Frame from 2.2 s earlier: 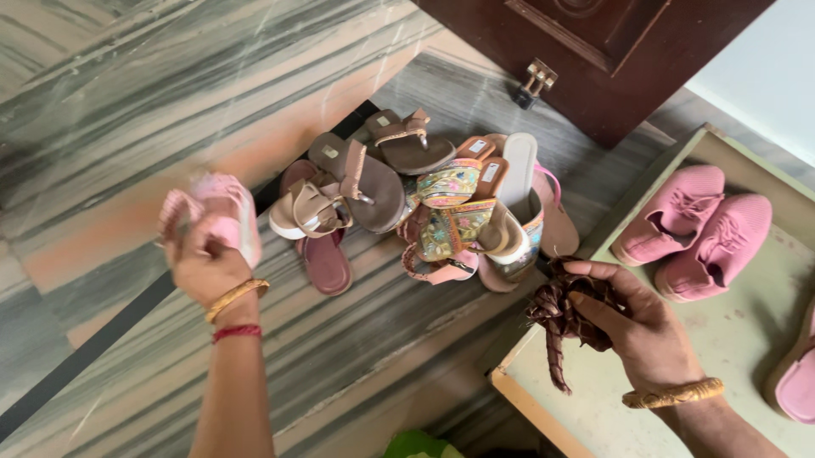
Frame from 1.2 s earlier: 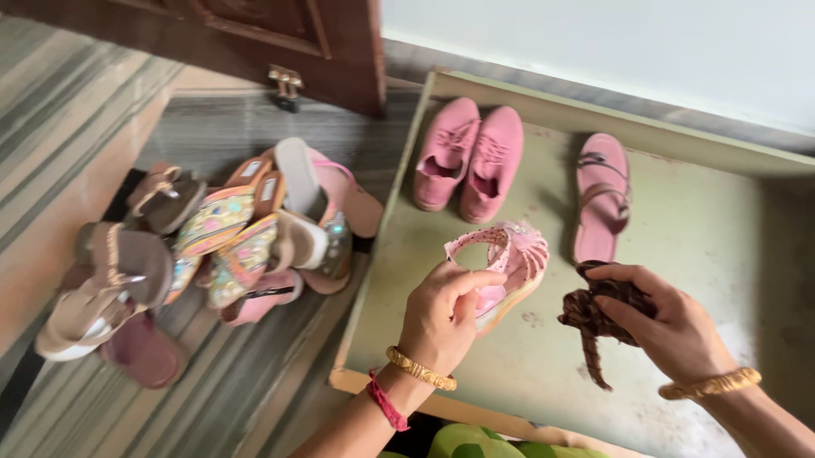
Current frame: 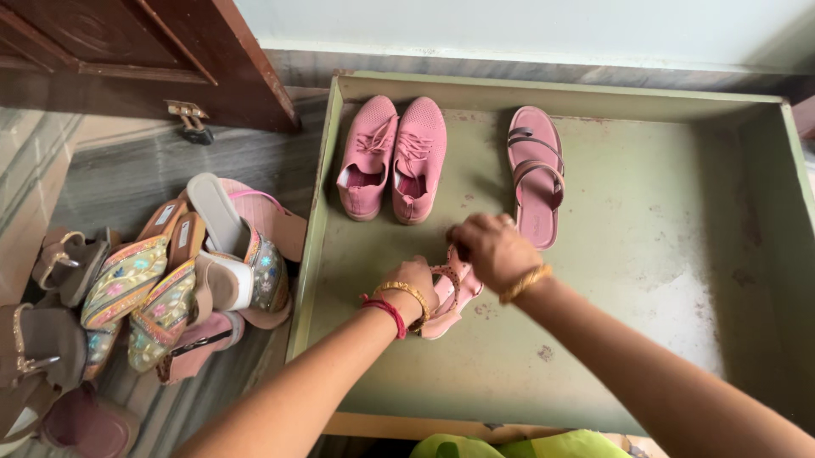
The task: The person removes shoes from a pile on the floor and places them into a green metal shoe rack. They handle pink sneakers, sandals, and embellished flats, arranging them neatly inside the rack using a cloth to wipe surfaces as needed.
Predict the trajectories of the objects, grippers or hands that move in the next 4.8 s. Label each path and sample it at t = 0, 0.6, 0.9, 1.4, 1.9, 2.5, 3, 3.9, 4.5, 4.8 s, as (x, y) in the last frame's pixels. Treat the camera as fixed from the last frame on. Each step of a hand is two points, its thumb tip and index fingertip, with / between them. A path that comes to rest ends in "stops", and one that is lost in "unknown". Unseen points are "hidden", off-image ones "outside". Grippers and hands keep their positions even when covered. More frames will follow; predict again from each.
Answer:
pink ankle-strap sandal with flower: (452, 286) (459, 279) (459, 271) (452, 278) (456, 277) (462, 275) (460, 276) stops
brown patterned cloth: (461, 242) (474, 226) (486, 295) (451, 253) (467, 264) (500, 220) (513, 230) (487, 285) (458, 297) (491, 258)
left hand: (442, 291)/(421, 274) (443, 287)/(431, 272) (445, 283)/(431, 270) (451, 279)/(425, 271) (441, 286)/(424, 268) (442, 283)/(424, 270) (447, 280)/(425, 273) (449, 288)/(423, 268) (425, 273)/(419, 278) (436, 268)/(416, 268)
right hand: (465, 250)/(454, 231) (468, 233)/(470, 209) (501, 308)/(478, 278) (460, 279)/(448, 250) (470, 276)/(462, 263) (504, 232)/(510, 204) (516, 253)/(517, 228) (492, 295)/(488, 280) (475, 326)/(457, 307) (494, 281)/(494, 244)

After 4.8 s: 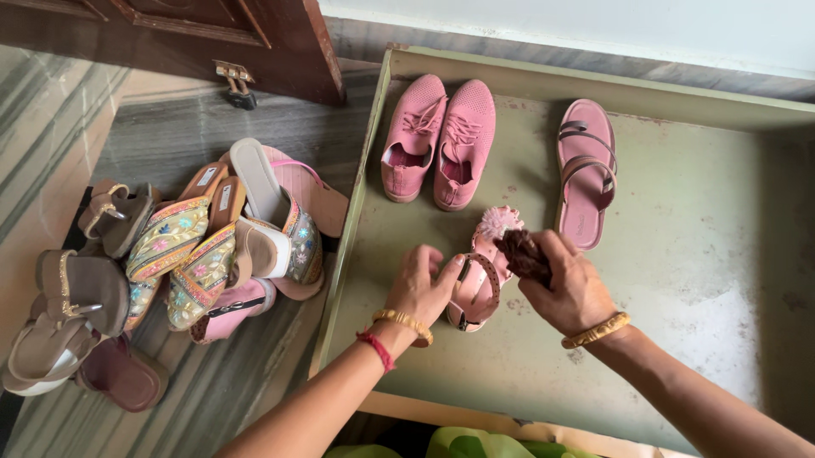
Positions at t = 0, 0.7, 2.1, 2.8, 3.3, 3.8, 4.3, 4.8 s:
pink ankle-strap sandal with flower: (481, 270) (482, 267) (499, 242) (480, 254) (482, 254) (435, 291) (427, 300) (407, 306)
brown patterned cloth: (523, 254) (419, 274) (497, 286) (521, 275) (532, 304) (479, 321) (465, 325) (450, 315)
left hand: (464, 259)/(441, 257) (411, 271)/(402, 241) (488, 289)/(474, 262) (466, 288)/(463, 285) (458, 283)/(461, 277) (403, 324)/(395, 308) (399, 336)/(376, 300) (342, 301)/(322, 277)
right hand: (524, 279)/(528, 241) (493, 316)/(482, 308) (498, 284)/(496, 250) (544, 281)/(535, 249) (540, 297)/(531, 261) (487, 314)/(462, 278) (471, 321)/(448, 282) (457, 309)/(441, 269)

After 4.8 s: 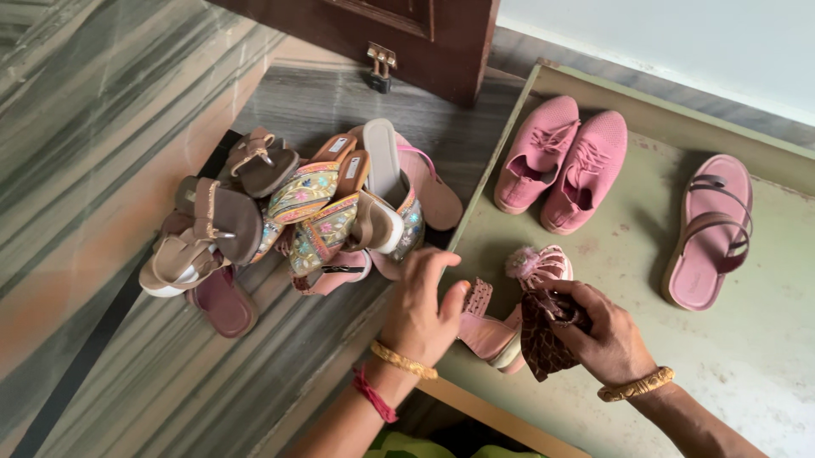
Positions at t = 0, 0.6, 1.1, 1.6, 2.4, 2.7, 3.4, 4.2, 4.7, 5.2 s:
brown patterned cloth: (548, 331) (514, 324) (504, 323) (535, 327) outside outside (774, 415) (706, 407) (651, 411) (656, 397)
brown flip-flop with tan strap: (220, 218) (220, 218) (235, 222) (347, 209) (713, 343) (729, 375) (653, 355) (703, 361) stops
left hand: (461, 285)/(452, 257) (287, 211)/(259, 188) (217, 203)/(182, 191) (349, 220)/(307, 187) (692, 376)/(693, 334) (680, 391)/(700, 362) (697, 386)/(689, 361) (704, 401)/(696, 366) (642, 394)/(640, 370) (631, 377)/(631, 351)
right hand: (557, 327)/(549, 284) (522, 320)/(517, 281) (510, 313)/(506, 277) (544, 324)/(537, 279) outside outside (814, 419)/(814, 390) (713, 398)/(725, 381) (667, 398)/(655, 383) (664, 393)/(658, 369)

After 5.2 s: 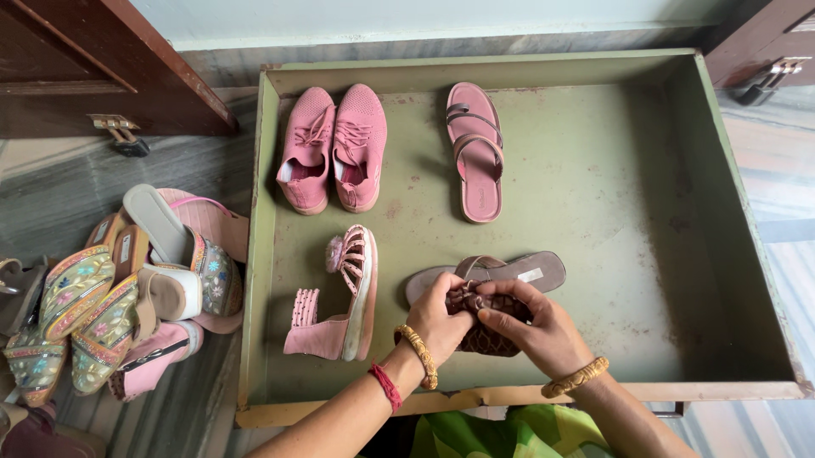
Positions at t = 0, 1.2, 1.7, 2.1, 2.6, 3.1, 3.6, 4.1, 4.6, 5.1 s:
brown patterned cloth: (490, 318) (555, 256) (434, 278) (429, 270) (449, 283) (465, 288) (491, 294) (508, 291) (495, 281) (415, 243)
brown flip-flop with tan strap: (485, 276) (483, 281) (492, 283) (513, 268) (534, 267) (542, 265) outside outside outside (506, 280)
left hand: (470, 311)/(463, 287) (490, 312)/(478, 281) (429, 267)/(421, 258) (426, 260)/(419, 248) (447, 270)/(438, 262) (466, 275)/(457, 264) (494, 280)/(489, 269) (512, 278)/(506, 269) (499, 269)/(496, 257) (412, 233)/(401, 222)
right hand: (485, 315)/(480, 294) (565, 264)/(560, 230) (477, 321)/(486, 282) (545, 283)/(529, 268) (568, 284)/(547, 275) (528, 302)/(550, 283) outside outside outside (560, 300)/(547, 283)

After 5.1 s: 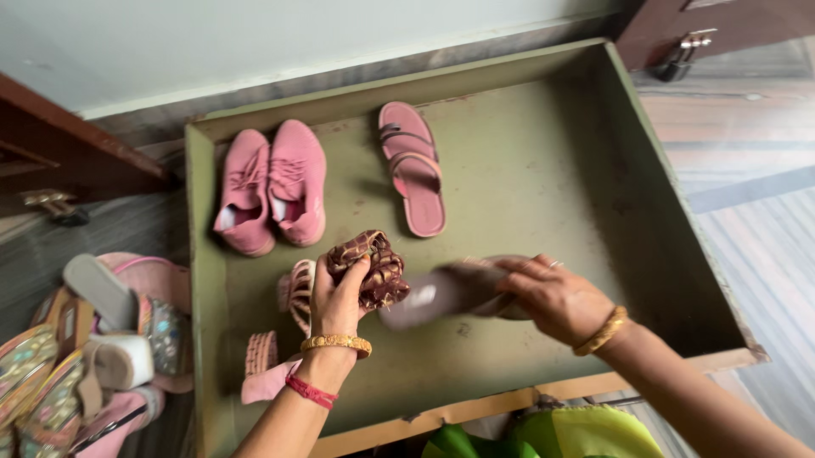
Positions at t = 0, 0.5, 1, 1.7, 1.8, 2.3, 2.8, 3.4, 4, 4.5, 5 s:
brown patterned cloth: (371, 268) (381, 300) (394, 316) (392, 314) (383, 331) (395, 348) (447, 244) (462, 252) (471, 301) (485, 277) (499, 264)
brown flip-flop with tan strap: (465, 290) (435, 277) (432, 277) (433, 280) (430, 282) (431, 283) (426, 287) (430, 289) (428, 282) stops
left hand: (365, 260)/(355, 250) (378, 291)/(369, 282) (395, 312)/(393, 295) (376, 351)/(376, 331) (372, 343)/(370, 321) (372, 339)/(372, 317) (408, 330)/(425, 304) (402, 332)/(426, 307) (401, 335)/(426, 308) stops
right hand: (518, 300)/(502, 286) (470, 282)/(447, 276) (392, 350)/(378, 302) (405, 317)/(388, 304) (399, 344)/(381, 325) (407, 355)/(393, 345) (464, 257)/(439, 243) (478, 262)/(461, 248) (488, 309)/(468, 295) (502, 285)/(485, 266) (512, 269)/(510, 251)

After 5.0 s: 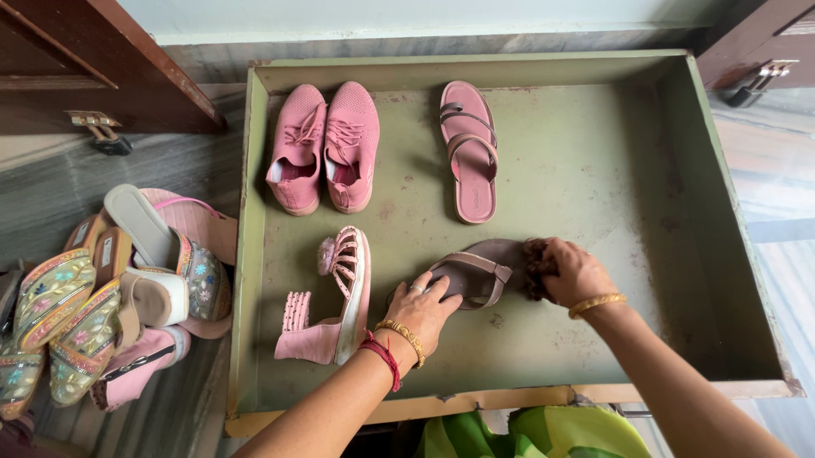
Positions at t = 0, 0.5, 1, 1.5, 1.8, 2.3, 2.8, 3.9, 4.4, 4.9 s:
brown patterned cloth: (537, 268) (526, 260) (502, 246) (469, 248) (482, 248) (487, 242) (492, 253) (442, 252) (466, 321) (492, 270)
brown flip-flop with tan strap: (472, 274) (470, 276) (467, 291) (467, 291) (467, 291) (467, 291) (456, 283) (448, 285) (463, 274) (457, 274)
left hand: (428, 326)/(458, 299) (428, 326)/(458, 300) (476, 240)/(486, 245) (457, 257)/(452, 245) (458, 237)/(469, 237) (473, 247)/(470, 235) (429, 331)/(436, 297) (428, 333)/(435, 300) (426, 336)/(434, 308) (422, 339)/(434, 303)
right hand: (550, 276)/(550, 257) (538, 265)/(538, 246) (513, 240)/(508, 214) (493, 250)/(473, 221) (490, 252)/(482, 222) (490, 243)/(483, 220) (513, 263)/(489, 254) (464, 264)/(442, 253) (493, 331)/(469, 330) (507, 287)/(490, 287)

